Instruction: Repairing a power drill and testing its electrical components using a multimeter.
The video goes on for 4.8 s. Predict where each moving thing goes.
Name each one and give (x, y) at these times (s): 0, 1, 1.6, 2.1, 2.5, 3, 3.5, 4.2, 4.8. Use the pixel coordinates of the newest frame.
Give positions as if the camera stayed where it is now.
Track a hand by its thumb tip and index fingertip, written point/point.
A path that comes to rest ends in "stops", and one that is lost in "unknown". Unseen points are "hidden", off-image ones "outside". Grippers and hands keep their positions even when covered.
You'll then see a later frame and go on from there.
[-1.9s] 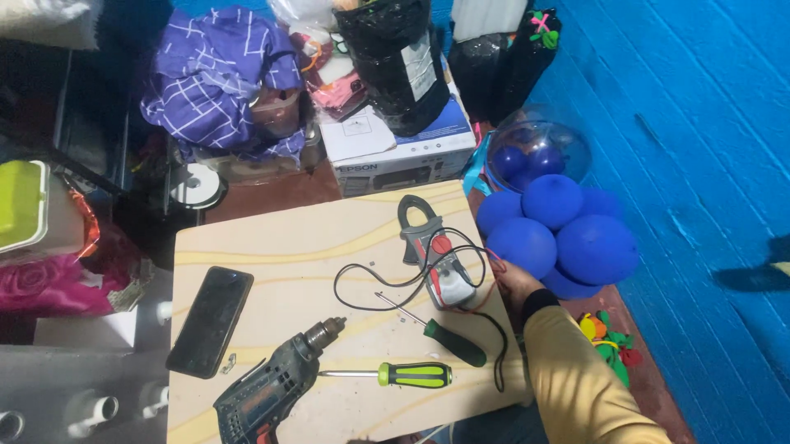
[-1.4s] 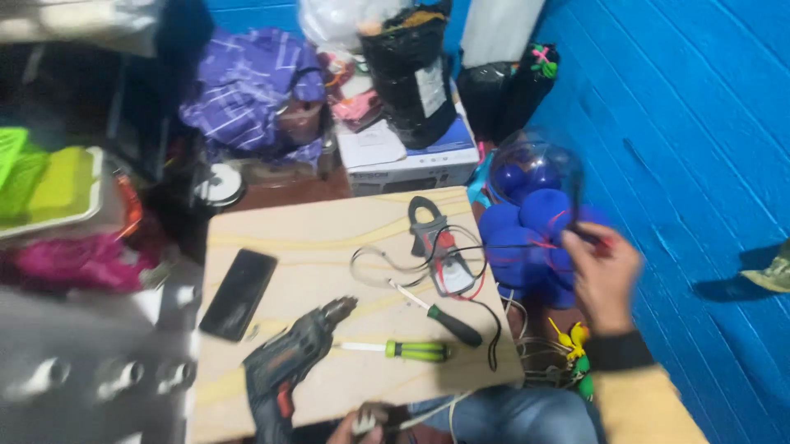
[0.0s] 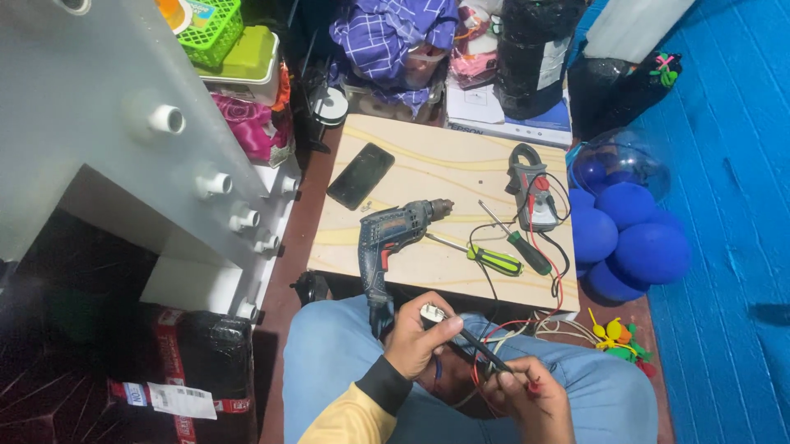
drill power plug with cord: (432, 317) (451, 328) (459, 338) (459, 340) (441, 351) (368, 375) (373, 361) (393, 351) (391, 351)
red multimeter probe: (525, 384) (506, 313) (474, 322) (472, 326) (459, 334) (392, 349) (398, 340) (419, 333) (411, 336)
black multimeter probe: (485, 352) (442, 383) (443, 394) (442, 396) (427, 408) (366, 410) (368, 397) (386, 392) (383, 391)
left hand: (460, 322)/(451, 323) (459, 349)/(470, 315) (462, 362)/(478, 299) (460, 363)/(478, 299) (446, 365)/(464, 335) (369, 395)/(391, 353) (373, 382)/(396, 345) (392, 369)/(414, 336) (390, 368)/(412, 338)
right hand: (506, 377)/(501, 376) (510, 329)/(502, 303) (506, 332)/(477, 307) (498, 335)/(473, 311) (472, 297)/(475, 287) (360, 290)/(398, 263) (390, 286)/(411, 268) (403, 280)/(427, 258) (424, 271)/(428, 255)

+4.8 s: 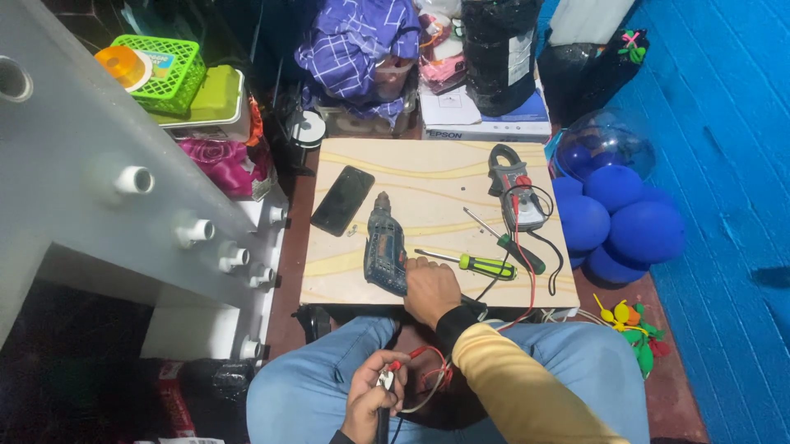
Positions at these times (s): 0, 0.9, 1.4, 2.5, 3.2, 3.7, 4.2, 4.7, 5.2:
drill power plug with cord: (386, 379) (389, 376) (390, 374) (405, 382) (380, 355) (411, 363) (419, 360) (417, 346) (451, 322)
red multimeter probe: (405, 360) (410, 357) (411, 354) (428, 367) (435, 390) outside (579, 241) (469, 250) (488, 253)
black multimeter probe: (383, 422) (384, 421) (385, 418) hidden (419, 377) (436, 326) (451, 278) (466, 233) (483, 246)
left hand: (387, 398)/(406, 361) (391, 395)/(410, 359) (391, 394)/(410, 358) (405, 400)/(432, 361) (396, 351)/(395, 344) (430, 363)/(423, 354) (437, 364)/(432, 352) (432, 355)/(429, 337) (431, 345)/(406, 319)
right hand: (412, 289)/(414, 273) (411, 298)/(411, 272) (413, 293)/(413, 273) (436, 374)/(424, 357) (414, 392)/(418, 386) (789, 158)/outside (611, 9)/outside (483, 251)/(469, 213) (441, 347)/(443, 348)

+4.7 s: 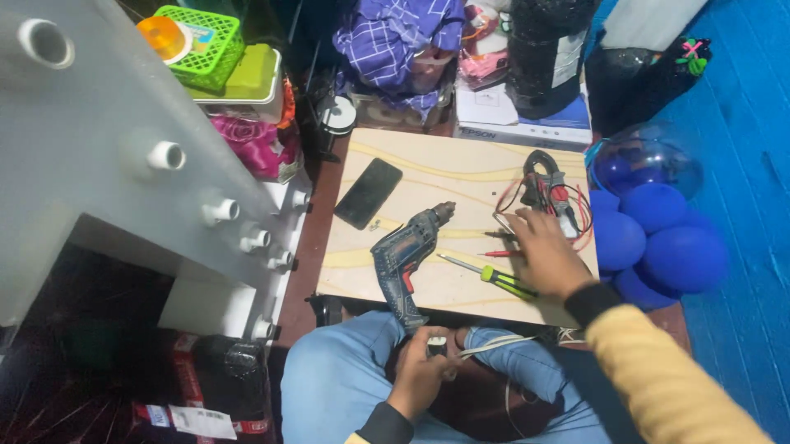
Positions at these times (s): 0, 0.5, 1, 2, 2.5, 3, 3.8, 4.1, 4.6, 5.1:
dark blue power drill: (404, 247) (404, 247) (413, 244) (499, 326) (433, 299) (433, 287) (465, 296) stops
drill power plug with cord: (436, 345) (473, 326) (488, 311) (478, 314) (472, 316) (488, 305) hidden hidden hidden hidden
red multimeter probe: (501, 254) (519, 260) stops
black multimeter probe: (500, 236) (514, 251) stops
left hand: (451, 357)/(449, 338) (452, 347)/(429, 318) (421, 299)/(420, 306) (469, 415)/(476, 410) (450, 307)/(434, 275) (449, 294)/(436, 263) (465, 330)/(444, 267) (465, 330)/(442, 266) (461, 322)/(447, 268) (449, 292)/(444, 277)
right hand: (516, 257)/(506, 216) (461, 350)/(461, 350) (475, 324)/(473, 324) (503, 362)/(472, 322) (464, 347)/(439, 337) (448, 339)/(438, 335) (470, 342)/(448, 320) (476, 344)/(453, 319) (479, 338)/(464, 326) (469, 335)/(454, 311)

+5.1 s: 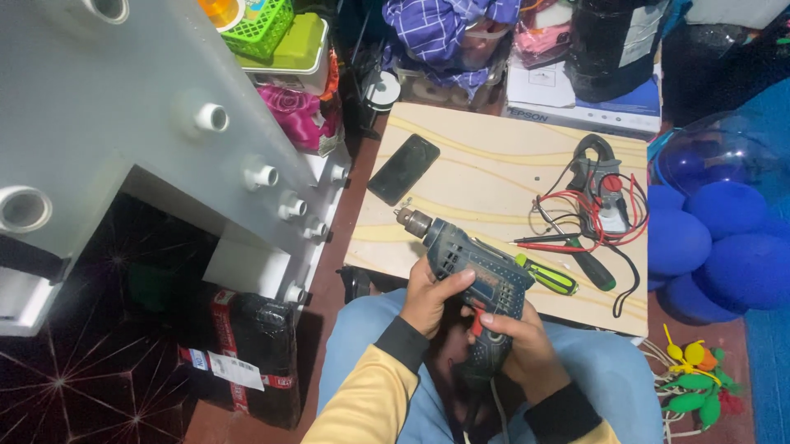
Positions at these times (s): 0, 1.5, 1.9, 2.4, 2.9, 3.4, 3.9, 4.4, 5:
left hand: (469, 273)/(466, 257) (473, 280)/(460, 254) (463, 278)/(456, 257) (465, 280)/(459, 255) (470, 277)/(458, 253) (471, 282)/(460, 254) (461, 276)/(454, 250) (466, 277)/(455, 252) (478, 288)/(463, 254)
right hand: (486, 319)/(474, 293) (480, 307)/(479, 284) (489, 311)/(468, 289) (495, 305)/(474, 295) (474, 305)/(478, 285) (479, 318)/(477, 291) (470, 313)/(467, 300) (482, 312)/(472, 288) (493, 319)/(474, 304)

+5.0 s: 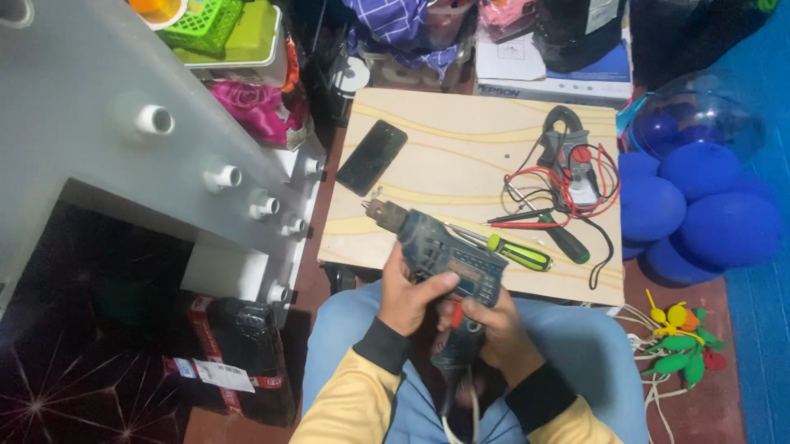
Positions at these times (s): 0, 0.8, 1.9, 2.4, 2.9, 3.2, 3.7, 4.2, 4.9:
dark blue power drill: (453, 261) (455, 184) (441, 191) (442, 180) (457, 171) (453, 170) (449, 169) (434, 175) (431, 177)
drill power plug with cord: hidden (515, 186) (483, 185) (495, 189) (509, 184) (505, 183) (498, 181) (488, 181) (484, 180)
left hand: (451, 274)/(435, 240) (438, 185)/(442, 158) (417, 168)/(438, 173) (406, 168)/(413, 163) (463, 189)/(447, 155) (462, 190)/(437, 151) (453, 184)/(426, 144) (439, 197)/(418, 153) (425, 185)/(420, 166)
right hand: (469, 304)/(452, 289) (461, 231)/(450, 202) (492, 199)/(438, 220) (449, 231)/(445, 209) (466, 224)/(465, 201) (465, 224)/(463, 206) (457, 223)/(454, 203) (443, 223)/(448, 213) (437, 222)/(441, 203)

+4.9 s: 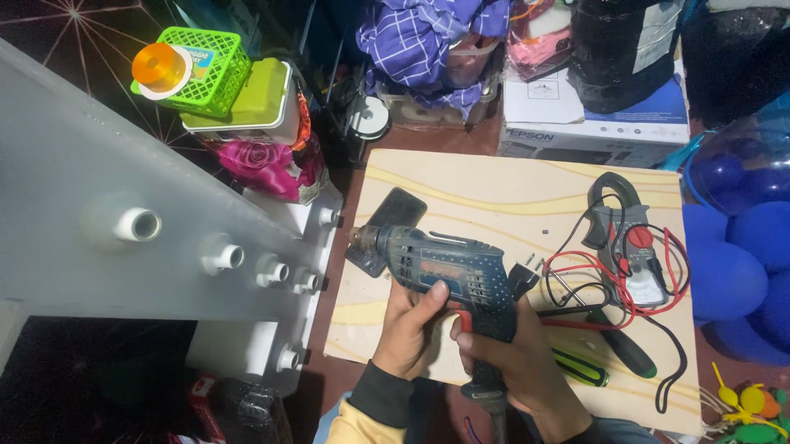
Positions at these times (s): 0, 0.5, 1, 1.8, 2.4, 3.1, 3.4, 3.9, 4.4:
dark blue power drill: (452, 271) (447, 275) (439, 285) (436, 286) (430, 293) (438, 286) (441, 282) (447, 275) (445, 277)
drill power plug with cord: (522, 277) (520, 278) (519, 283) (509, 284) (507, 285) (512, 285) stops
left hand: (445, 288)/(438, 253) (436, 286)/(433, 257) (432, 304)/(432, 270) (439, 310)/(423, 276) (426, 313)/(426, 287) (425, 301)/(436, 285) (429, 294)/(437, 277) (441, 299)/(439, 269) (444, 303)/(449, 275)
right hand: (462, 337)/(466, 303) (458, 338)/(466, 301) (459, 356)/(456, 307) (477, 354)/(459, 317) (471, 361)/(459, 296) (469, 355)/(457, 315) (469, 346)/(459, 321) (481, 331)/(465, 311) (478, 332)/(461, 315)

